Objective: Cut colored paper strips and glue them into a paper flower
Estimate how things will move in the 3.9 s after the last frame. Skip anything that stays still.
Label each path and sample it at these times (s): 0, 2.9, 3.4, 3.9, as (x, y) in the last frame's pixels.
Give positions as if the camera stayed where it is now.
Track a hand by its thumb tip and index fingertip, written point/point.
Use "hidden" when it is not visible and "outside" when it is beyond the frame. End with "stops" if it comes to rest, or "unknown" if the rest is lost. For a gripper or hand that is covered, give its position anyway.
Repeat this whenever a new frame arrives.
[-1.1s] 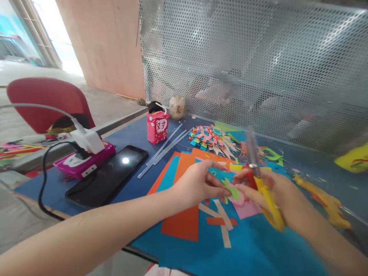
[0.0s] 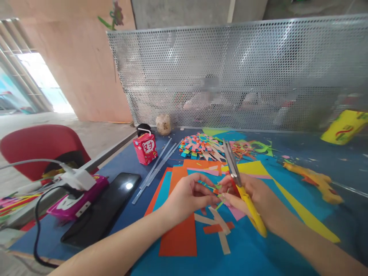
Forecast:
scissors with yellow and red handles: (241, 190) hidden (235, 197) (239, 198)
looped green paper strip: (217, 189) (203, 174) stops
left hand: (223, 198)/(212, 188) (206, 176)/(197, 172) stops

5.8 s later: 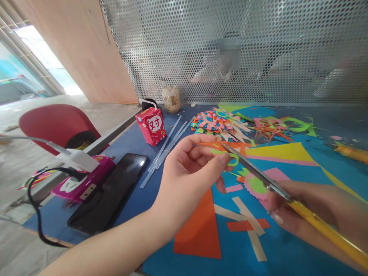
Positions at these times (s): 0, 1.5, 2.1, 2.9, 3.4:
left hand: (230, 154)/(220, 143) (233, 159)/(210, 141) (231, 156)/(209, 141) (223, 151)/(201, 137) (223, 150)/(201, 136)

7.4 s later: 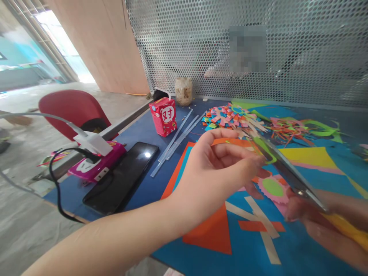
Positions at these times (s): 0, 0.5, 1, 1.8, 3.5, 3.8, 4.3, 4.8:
scissors with yellow and red handles: hidden hidden (315, 204) hidden (290, 160) (282, 163) (289, 164) (289, 164)
looped green paper strip: hidden hidden hidden hidden (285, 146) (259, 146) (252, 156) (258, 163)
left hand: (267, 158)/(240, 139) (264, 157)/(240, 138) (263, 158)/(242, 139) (264, 158)/(242, 140) (247, 148)/(240, 149) (236, 141)/(236, 143) (242, 148)/(240, 144) (244, 156)/(241, 148)

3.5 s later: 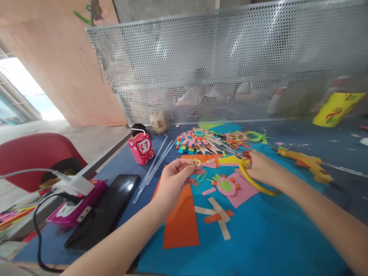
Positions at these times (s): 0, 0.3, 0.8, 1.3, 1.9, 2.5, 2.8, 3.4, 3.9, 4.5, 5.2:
looped green paper strip: (196, 163) (194, 163) (198, 169) (204, 172) (208, 177) (208, 177) (208, 177) (206, 176) (207, 174) (210, 175) (211, 175)
left hand: (197, 164)/(194, 165) (192, 160)/(195, 161) (200, 164)/(200, 160) (202, 169)/(202, 164) (196, 176)/(199, 155) (195, 175)/(196, 155) (205, 187)/(202, 163) (202, 180)/(194, 159) (199, 175)/(193, 158) (201, 178)/(195, 161) (195, 173)/(191, 159)
right hand: (239, 162)/(241, 158) (242, 166)/(245, 162) (233, 159)/(235, 157) (206, 170)/(206, 166) (208, 179)/(207, 171) (215, 176)/(201, 167) (214, 174)/(205, 164) (212, 179)/(201, 168) (217, 188)/(209, 186) (221, 187)/(211, 182) (218, 175)/(207, 169)

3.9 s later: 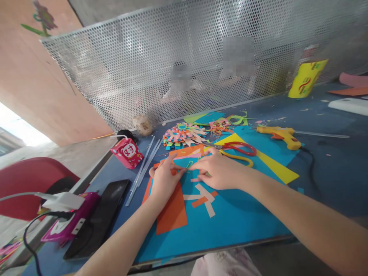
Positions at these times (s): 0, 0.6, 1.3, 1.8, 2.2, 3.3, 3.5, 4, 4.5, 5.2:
left hand: (184, 167)/(177, 153) (187, 170)/(180, 155) (181, 166)/(175, 154) (187, 169)/(177, 147) (185, 165)/(176, 148) (181, 177)/(185, 157) (178, 176)/(180, 155) (184, 177)/(181, 156) (173, 172)/(170, 157) (176, 171)/(174, 164)
right hand: (200, 175)/(193, 175) (204, 174)/(194, 171) (200, 164)/(190, 161) (197, 168)/(192, 161) (195, 170)/(192, 162) (192, 169)/(191, 160) (192, 169)/(189, 161) (193, 174)/(184, 164) (188, 170)/(179, 167) (188, 176)/(175, 165)

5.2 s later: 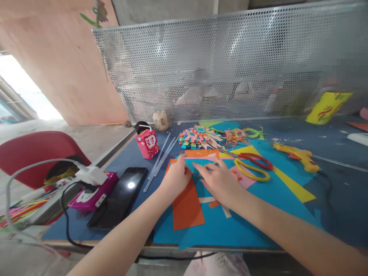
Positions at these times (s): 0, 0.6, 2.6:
left hand: (194, 168)/(191, 161) (194, 167)/(191, 160) (203, 168)/(202, 162)
right hand: (205, 175)/(193, 162) (198, 166)/(197, 160) (298, 153)/(303, 154)

